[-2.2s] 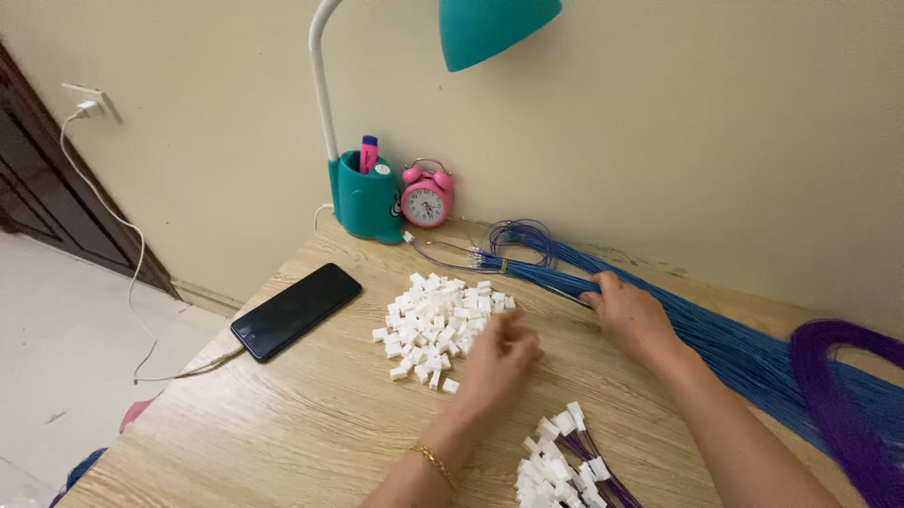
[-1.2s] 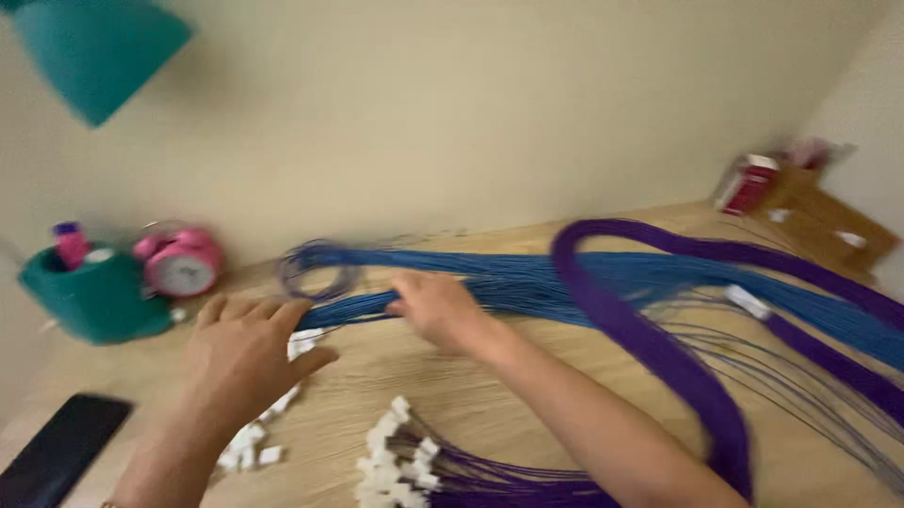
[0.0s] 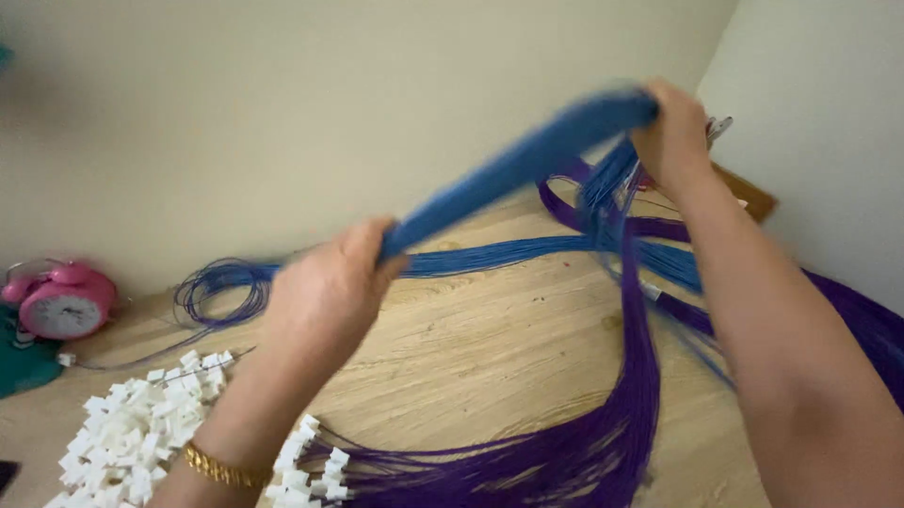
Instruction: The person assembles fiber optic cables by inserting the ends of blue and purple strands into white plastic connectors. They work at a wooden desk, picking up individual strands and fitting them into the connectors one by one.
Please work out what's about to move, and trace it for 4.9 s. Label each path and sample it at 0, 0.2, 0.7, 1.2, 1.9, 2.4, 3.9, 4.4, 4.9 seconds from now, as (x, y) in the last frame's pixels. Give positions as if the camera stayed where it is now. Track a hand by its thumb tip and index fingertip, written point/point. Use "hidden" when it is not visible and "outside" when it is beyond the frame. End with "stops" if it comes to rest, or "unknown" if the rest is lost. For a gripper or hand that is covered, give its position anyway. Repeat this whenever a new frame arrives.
large blue cable bundle: (544, 148) (532, 311) (600, 386) outside (631, 425) (629, 432) (629, 438) (629, 426) (620, 425)
yellow rubber band: hidden hidden hidden hidden (357, 451) (347, 473) (371, 432) (341, 483) (388, 419)
left hand: (404, 264)/(386, 230) (394, 378)/(383, 355) (383, 407)/(380, 377) (382, 459)/(407, 385) (350, 459)/(342, 454) (370, 446)/(365, 448) (377, 458)/(369, 426) (368, 505)/(366, 403) (289, 445)/(295, 386)
right hand: (639, 119)/(626, 107) (622, 238)/(625, 248) (693, 332)/(683, 322) (516, 395)/(502, 354) (394, 443)/(389, 427) (391, 453)/(380, 422) (406, 408)/(397, 378) (398, 425)/(383, 391) (426, 390)/(413, 361)

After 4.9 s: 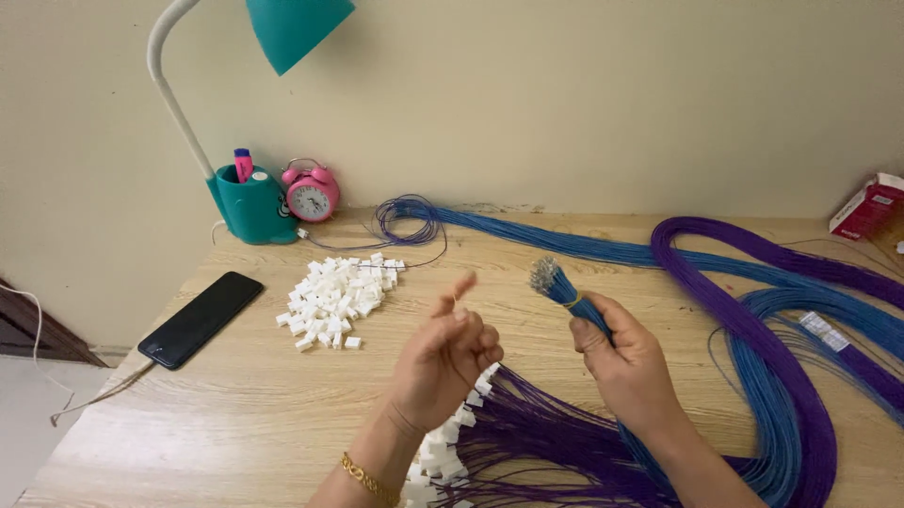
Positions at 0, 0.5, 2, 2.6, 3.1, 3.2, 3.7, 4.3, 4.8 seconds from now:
yellow rubber band: (573, 301) (559, 311) (541, 330) (561, 307) (558, 308) (559, 307) (535, 321) (552, 292) (551, 291)
left hand: (467, 316)/(474, 281) (542, 340)/(539, 324) (463, 290)/(454, 305) (533, 325)/(532, 308) (545, 337)/(547, 342) (538, 339)/(537, 347) (497, 309)/(504, 315) (480, 294)/(479, 296) (531, 309)/(532, 301)
right hand: (575, 324)/(567, 300) (562, 334)/(555, 307) (551, 349)/(541, 319) (569, 330)/(561, 302) (563, 330)/(559, 304) (565, 329)/(562, 301) (552, 338)/(545, 310) (574, 327)/(562, 309) (571, 324)/(559, 311)

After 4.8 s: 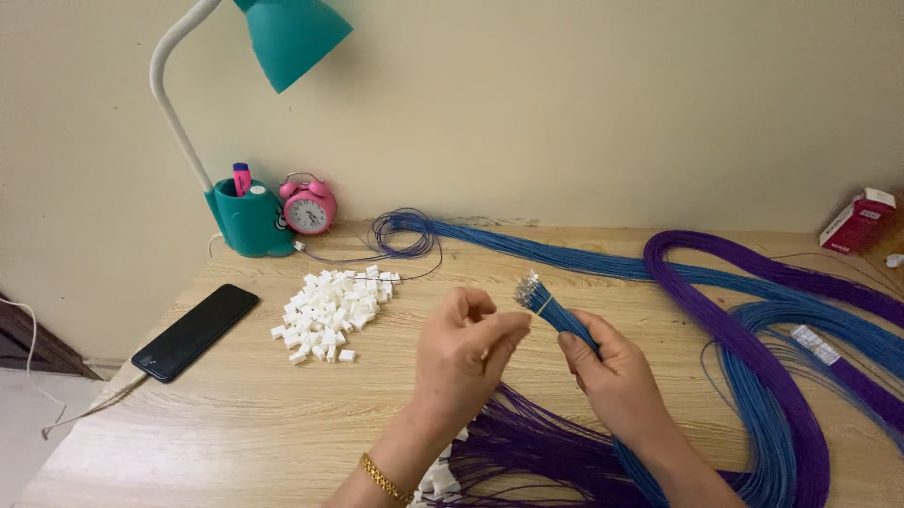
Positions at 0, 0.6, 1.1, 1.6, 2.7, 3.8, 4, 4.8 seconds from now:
large blue cable bundle: (770, 430) (775, 431) (775, 433) (768, 411) (692, 448) outside outside outside
purple cable bundle with white connectors: (777, 378) (777, 378) (777, 378) (777, 378) (785, 351) (770, 406) (766, 401) (751, 401)
yellow rubber band: (544, 305) (521, 306) (500, 307) (490, 304) hidden hidden hidden hidden
left hand: (523, 323)/(524, 315) (468, 279)/(470, 283) (494, 284)/(500, 287) (488, 285)/(499, 289) (568, 432)/(560, 346) outside/(535, 470) outside/(517, 462) outside/(486, 494)
right hand: (563, 337)/(552, 325) (546, 388)/(520, 379) (563, 360)/(548, 365) (602, 327)/(588, 346) (642, 299)/(614, 297) outside outside outside

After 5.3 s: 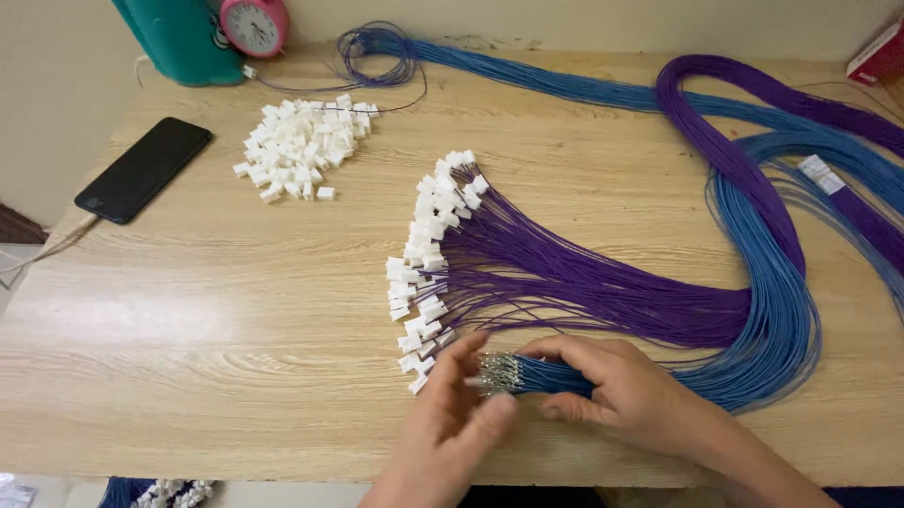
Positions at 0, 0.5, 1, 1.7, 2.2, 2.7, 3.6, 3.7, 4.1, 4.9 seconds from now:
large blue cable bundle: (777, 332) (779, 334) (778, 334) (768, 333) (759, 330) (757, 299) stops
small bunch of blue strands: hidden hidden hidden (559, 312) (629, 254) (619, 255) (668, 232) (666, 233) (602, 253) (571, 239)
left hand: (509, 401)/(492, 337) (523, 396)/(506, 349) (523, 388)/(520, 379) (517, 388)/(518, 386) (508, 418)/(493, 382) (603, 405)/(575, 355) (638, 373)/(623, 383) (639, 373)/(628, 382) (596, 345)/(609, 320) (478, 196)/(481, 220)
right hand: (543, 405)/(522, 354) (542, 368)/(531, 366) (538, 385)/(542, 375) (562, 333)/(556, 340) (625, 262)/(602, 267) (619, 268)/(593, 275) (669, 245)/(637, 253) (668, 248)/(637, 257) (600, 260)/(581, 278) (565, 253)/(562, 269)

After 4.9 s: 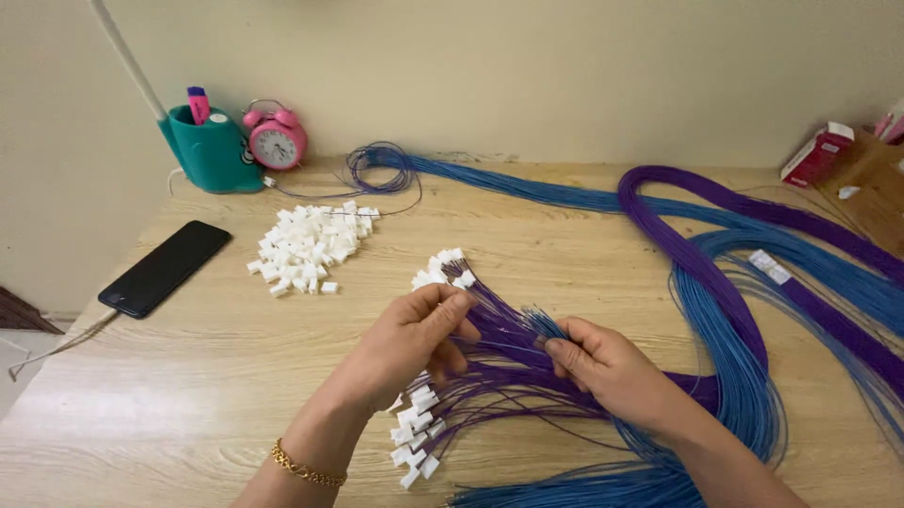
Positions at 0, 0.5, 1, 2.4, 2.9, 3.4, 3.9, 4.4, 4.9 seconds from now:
small bunch of blue strands: (551, 332) (530, 317) (511, 287) (510, 240) (501, 245) (502, 247) (503, 251) (504, 248) (510, 239)
left hand: (465, 298)/(469, 317) (508, 276)/(514, 268) (490, 235)/(519, 232) (459, 290)/(458, 285) (469, 256)/(467, 256) (446, 252)/(451, 239) (469, 252)/(455, 247) (463, 257)/(459, 254) (487, 239)/(492, 233)
right hand: (546, 345)/(545, 360) (522, 331)/(529, 353) (502, 296)/(514, 315) (502, 244)/(502, 248) (495, 250)/(493, 256) (498, 254)/(497, 262) (492, 259)/(498, 267) (495, 254)/(500, 267) (502, 245)/(504, 257)

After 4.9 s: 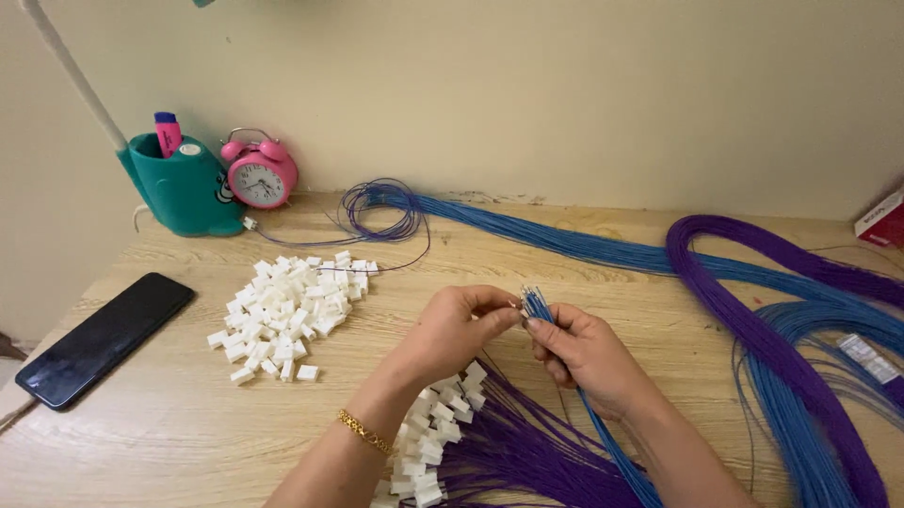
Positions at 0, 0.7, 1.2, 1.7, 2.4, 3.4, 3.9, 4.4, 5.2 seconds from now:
small bunch of blue strands: (541, 312) (552, 313) (557, 311) (562, 317) (563, 318) (559, 321) (558, 321) (552, 325) (594, 286)
white connector on a purple strand: (517, 313) (518, 322) (500, 303) (496, 304) (497, 307) (495, 308) (499, 311) (509, 320) (536, 305)
left hand: (512, 316)/(519, 306) (513, 317)/(517, 311) (493, 288)/(503, 292) (489, 273)/(501, 299) (493, 275)/(502, 303) (493, 278)/(502, 308) (498, 281)/(501, 310) (513, 290)/(510, 321) (470, 327)/(475, 319)
right hand: (530, 320)/(532, 335) (525, 324)/(533, 328) (538, 320)/(539, 327) (538, 319)/(541, 328) (536, 320)/(539, 324) (537, 328)/(546, 328) (538, 328)/(550, 335) (532, 332)/(544, 335) (579, 297)/(579, 294)

